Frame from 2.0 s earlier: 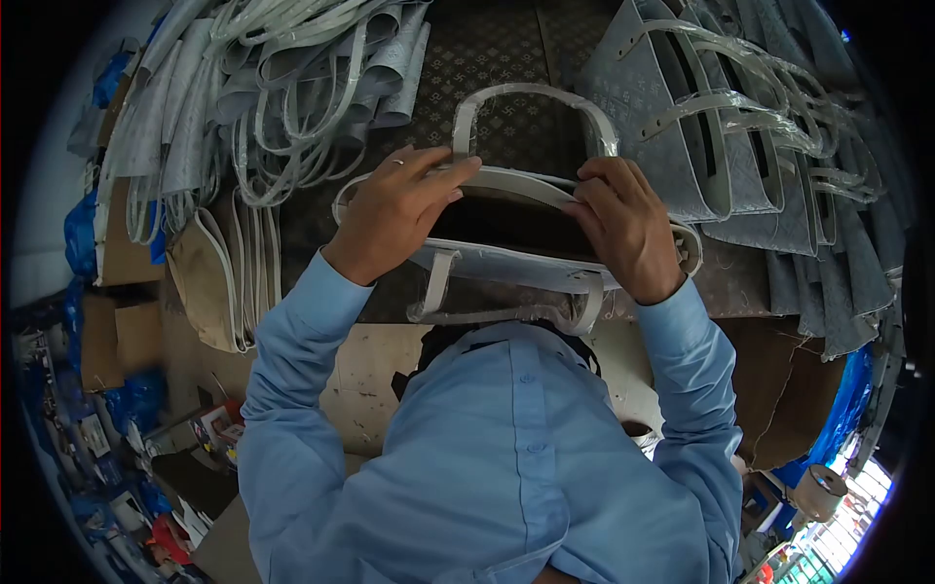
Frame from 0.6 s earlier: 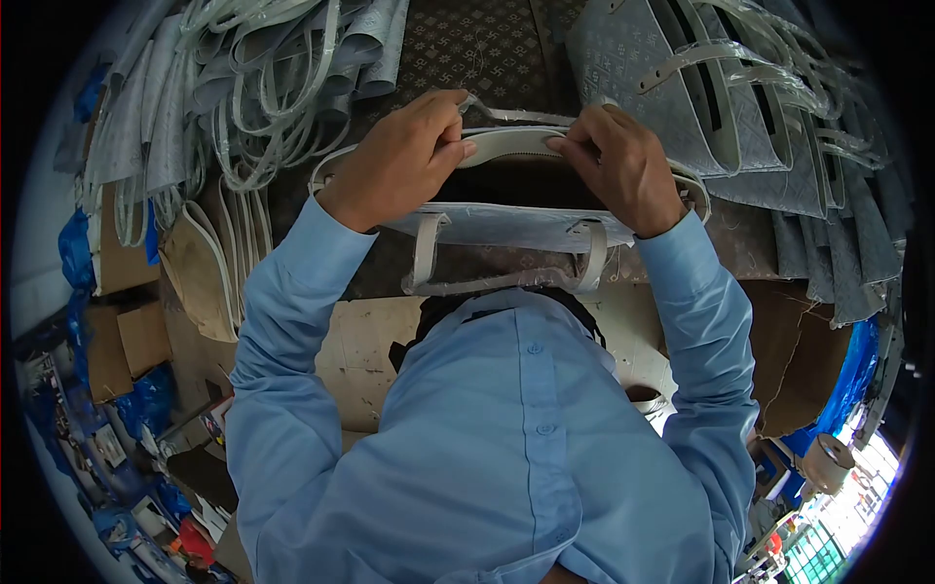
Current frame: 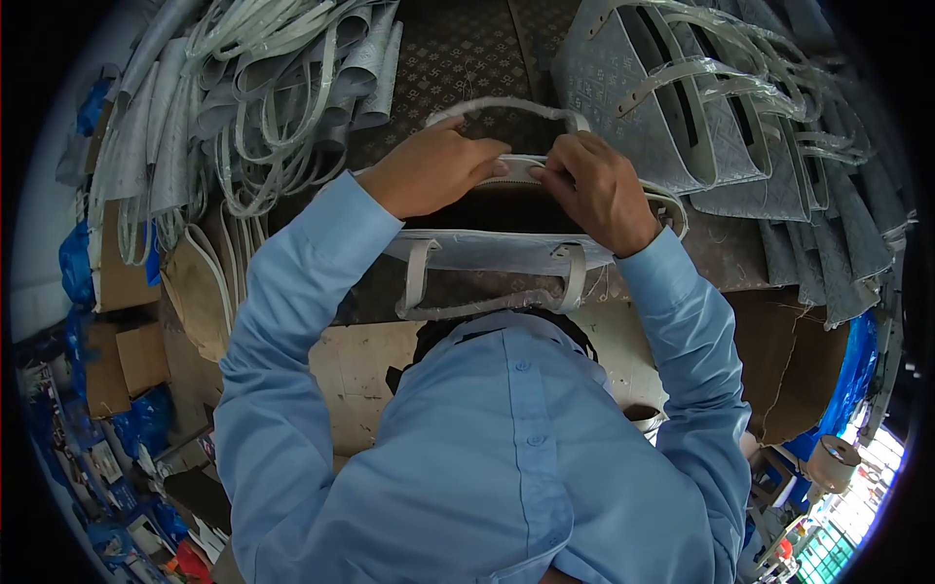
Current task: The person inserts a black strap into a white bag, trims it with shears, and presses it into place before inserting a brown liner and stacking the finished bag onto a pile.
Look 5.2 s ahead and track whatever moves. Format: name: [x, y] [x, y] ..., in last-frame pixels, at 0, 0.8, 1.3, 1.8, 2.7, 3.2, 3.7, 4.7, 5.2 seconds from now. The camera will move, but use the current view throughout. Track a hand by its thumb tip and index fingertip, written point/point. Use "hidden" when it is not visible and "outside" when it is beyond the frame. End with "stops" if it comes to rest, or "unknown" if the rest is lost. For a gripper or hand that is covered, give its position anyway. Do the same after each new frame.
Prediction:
grey patterned tote bag with white handles: [508, 226] [539, 224] [560, 219] [517, 211] [482, 203] [478, 216] [515, 223] [555, 232] [475, 229]
left hand: [502, 175]/[491, 152] [567, 178]/[549, 170] [510, 171]/[503, 152] [458, 164]/[420, 154] [409, 157]/[388, 151] [334, 200]/[347, 185] [315, 193]/[327, 165] [546, 177]/[570, 154] [385, 243]/[377, 195]
right hand: [541, 172]/[565, 167] [617, 191]/[626, 168] [658, 206]/[668, 202] [620, 178]/[640, 177] [555, 149]/[546, 123] [646, 197]/[633, 176] [669, 207]/[653, 177] [651, 215]/[643, 199] [566, 237]/[578, 190]

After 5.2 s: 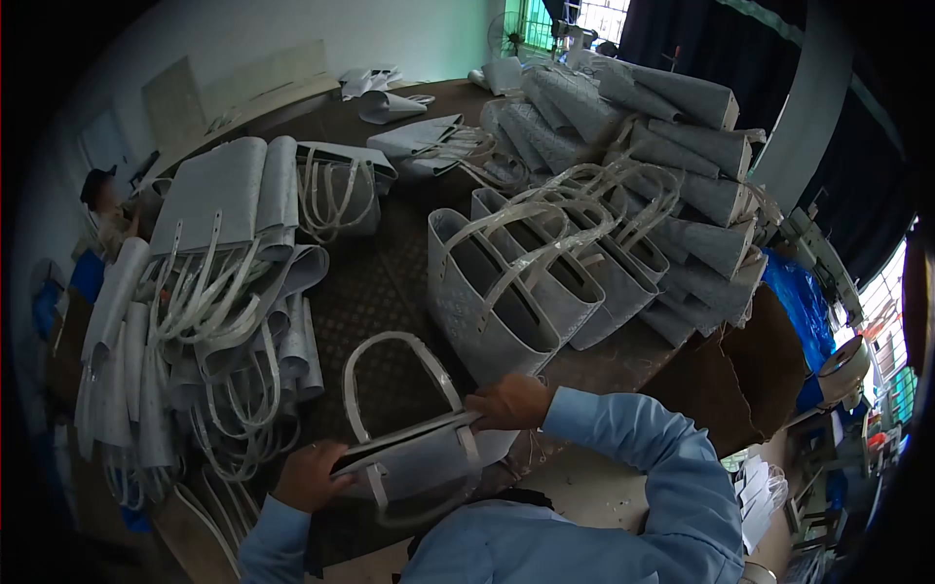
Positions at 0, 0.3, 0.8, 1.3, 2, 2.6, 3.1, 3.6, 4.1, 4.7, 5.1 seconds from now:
grey patterned tote bag with white handles: [416, 457] [426, 456] [426, 483] [591, 541] [751, 434] [780, 372] [881, 274] [792, 138] [704, 139] [721, 147] [723, 144]
left hand: [362, 483]/[346, 454] [374, 473]/[358, 456] [357, 496]/[347, 477] [460, 566]/[424, 515] [750, 407]/[750, 380] [762, 275]/[758, 272] [753, 243]/[737, 228] [744, 230]/[723, 227] [741, 230]/[719, 228] [742, 121]/[726, 93] [734, 111]/[714, 84]
right hand: [476, 437]/[470, 405] [477, 439]/[474, 409] [485, 463]/[489, 439] [635, 508]/[642, 489] [736, 493]/[747, 472] [821, 420]/[816, 423] [862, 311]/[871, 313] [794, 153]/[791, 156] [716, 159]/[715, 161] [724, 168]/[722, 164] [716, 155]/[713, 155]

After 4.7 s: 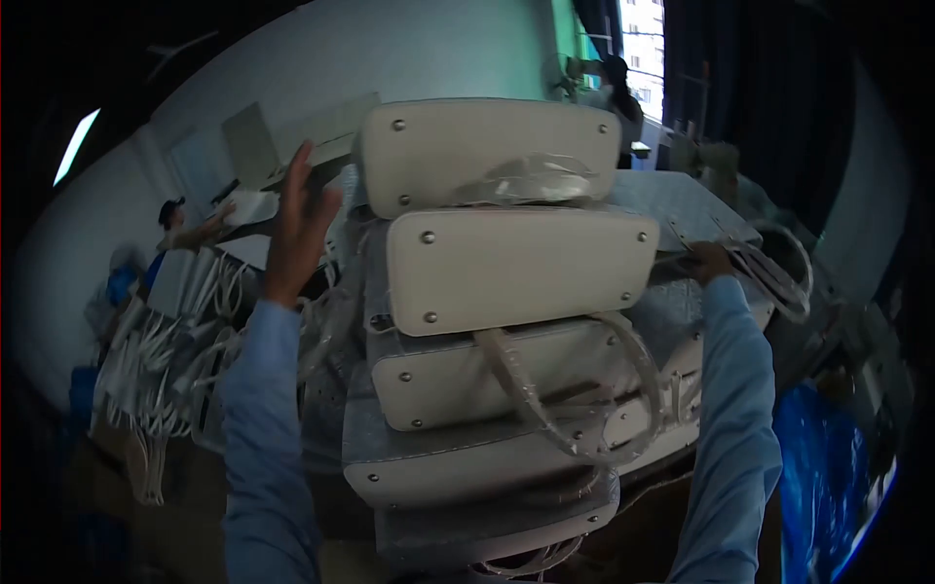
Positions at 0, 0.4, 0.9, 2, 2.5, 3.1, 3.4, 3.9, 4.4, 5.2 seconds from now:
grey patterned tote bag with white handles: [679, 212] [696, 204] [606, 182] [653, 223] [653, 223] [653, 223] [653, 223] [653, 223] [653, 223] hidden
left hand: [332, 194]/[307, 146] [413, 149]/[386, 110] [268, 199]/[268, 178] [215, 258]/[215, 218] [172, 374]/[177, 354] [206, 439]/[214, 437] [256, 417]/[263, 418] [235, 421]/[242, 427] [224, 401]/[232, 410] [237, 518]/[243, 511]
right hand: [684, 254]/[686, 245] [684, 227]/[680, 228] [609, 232]/[605, 226] [726, 251]/[730, 240] [684, 282]/[691, 269] [796, 368]/[781, 365] [785, 367]/[770, 362] [748, 285]/[737, 276] [770, 307]/[750, 301] outside/[288, 580]

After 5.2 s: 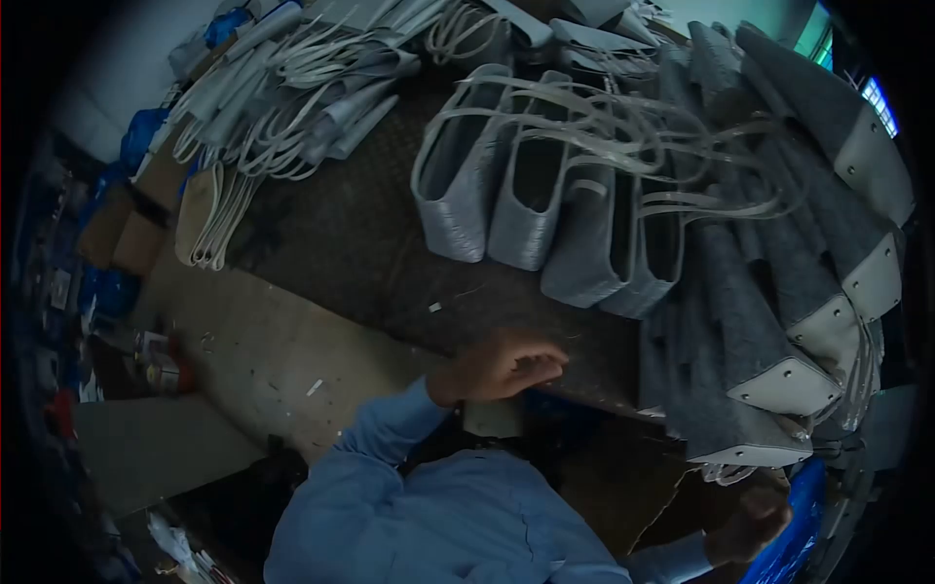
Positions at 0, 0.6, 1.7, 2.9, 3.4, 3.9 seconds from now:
tan fabric liner with white trim: [194, 216] [194, 216] [167, 197] [177, 129] [393, 307] [433, 362]
left hand: [555, 376]/[567, 364] [350, 348]/[355, 341] [185, 262]/[185, 243] [151, 184]/[157, 155] [414, 147]/[424, 117] [429, 216]/[427, 204]
right hand: [768, 538]/[788, 494] [361, 441]/[326, 415] [222, 233]/[224, 225] [257, 171]/[273, 173] [449, 338]/[456, 329] [480, 405]/[494, 401]

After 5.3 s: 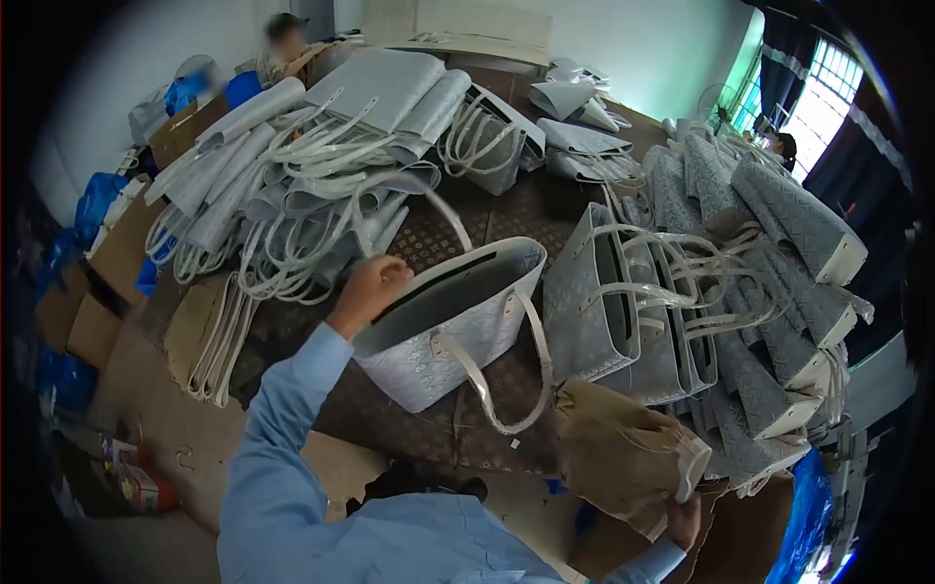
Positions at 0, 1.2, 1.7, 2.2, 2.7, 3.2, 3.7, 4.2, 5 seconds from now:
grey patterned tote bag shell with white handles: [446, 321] [453, 405] [438, 400] [451, 397] [459, 388] [464, 390] [465, 389] [462, 395] [458, 397]
tan fabric liner with white trim: [631, 456] [396, 313] [400, 333] [423, 354] [392, 348] [397, 363] stops
left hand: [412, 276]/[402, 268] [336, 295]/[340, 279] [336, 304]/[346, 289] [345, 317]/[353, 302] [340, 336]/[346, 316] [360, 359]/[356, 328] [360, 360]/[351, 328] [352, 352]/[351, 335] [345, 352]/[349, 342]
right hand: [671, 495]/[675, 486] [439, 365]/[439, 348] [405, 374]/[426, 377] [460, 366]/[477, 359] [375, 351]/[394, 350] [389, 367]/[407, 368] [385, 377]/[404, 376] [378, 375]/[387, 360] [381, 378]/[361, 352]

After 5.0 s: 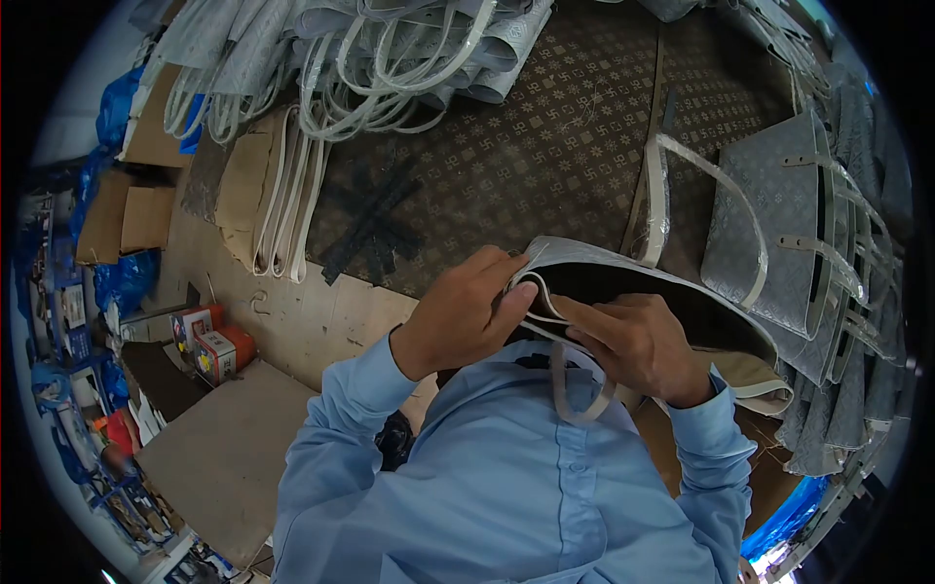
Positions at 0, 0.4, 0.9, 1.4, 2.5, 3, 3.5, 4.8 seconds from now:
grey patterned tote bag shell with white handles: [636, 314] [645, 321] [639, 321] [624, 266] [638, 286] [640, 267] [728, 290] [677, 234]
tan fabric liner with white trim: [621, 328] [637, 340] [646, 330] [640, 275] [646, 299] [630, 265] [727, 280] [651, 221]
left hand: [530, 291]/[527, 257] [529, 288]/[521, 277] [497, 292]/[483, 288] [516, 340]/[506, 354] [516, 396]/[526, 377] [415, 260]/[443, 246] [754, 315]/[768, 273] [663, 244]/[683, 224]
right hand: [583, 334]/[560, 293] [583, 332]/[568, 284] [560, 311]/[551, 276] [630, 388]/[635, 324] [602, 364]/[637, 341] [557, 391]/[600, 340] [739, 356]/[755, 336] [701, 291]/[740, 226]

